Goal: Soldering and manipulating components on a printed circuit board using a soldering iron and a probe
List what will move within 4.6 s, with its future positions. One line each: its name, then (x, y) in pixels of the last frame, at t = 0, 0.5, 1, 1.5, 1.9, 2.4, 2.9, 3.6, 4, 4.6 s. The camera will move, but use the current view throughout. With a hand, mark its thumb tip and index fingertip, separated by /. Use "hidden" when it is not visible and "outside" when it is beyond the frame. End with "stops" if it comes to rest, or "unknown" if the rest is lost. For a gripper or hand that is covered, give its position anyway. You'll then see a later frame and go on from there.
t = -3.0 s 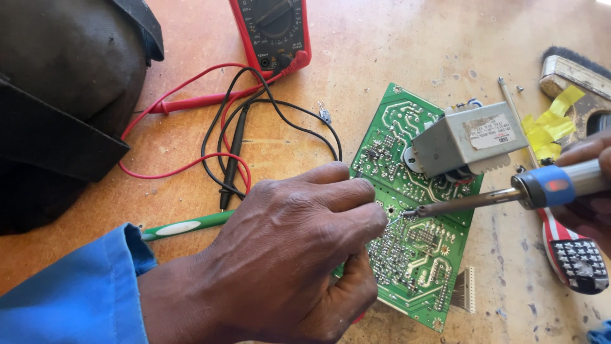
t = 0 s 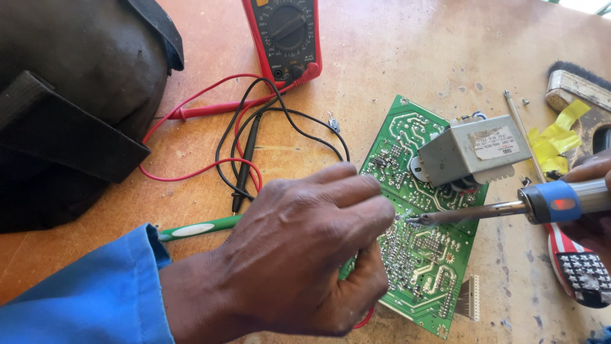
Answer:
soldering iron with blue and grey handle: (525, 205) (521, 204) (520, 208) (511, 219) (508, 219) (507, 222) (509, 230) stops
green toothbrush: (227, 224) (227, 224) (320, 195) (389, 174) (399, 201) (406, 185) (399, 231) (372, 245) (346, 253) (375, 224)
thin piece of solder wire: (398, 219) (356, 133) (328, 147) stops
left hand: (372, 252)/(354, 251) (332, 191)/(334, 186) (307, 200)/(297, 201) (367, 174)/(363, 186) (372, 200)/(389, 195) (370, 189)/(377, 193) (371, 231)/(382, 238) (349, 244)/(353, 264) (326, 254)/(331, 283) (350, 227)/(368, 236)
right hand: (598, 174)/(567, 183) (610, 167)/(575, 181) outside/(580, 189) (609, 200)/(567, 199) (606, 207)/(571, 202) (603, 213)/(574, 203) (610, 226)/(571, 211) unknown

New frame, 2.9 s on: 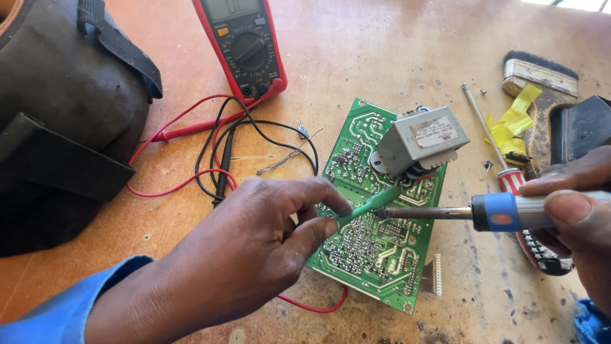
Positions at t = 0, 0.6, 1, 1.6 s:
green toothbrush: (346, 218) (331, 237) (311, 246) (328, 215)
left hand: (335, 224)/(348, 229) (318, 238)/(326, 257) (298, 248)/(306, 275) (314, 221)/(335, 228)

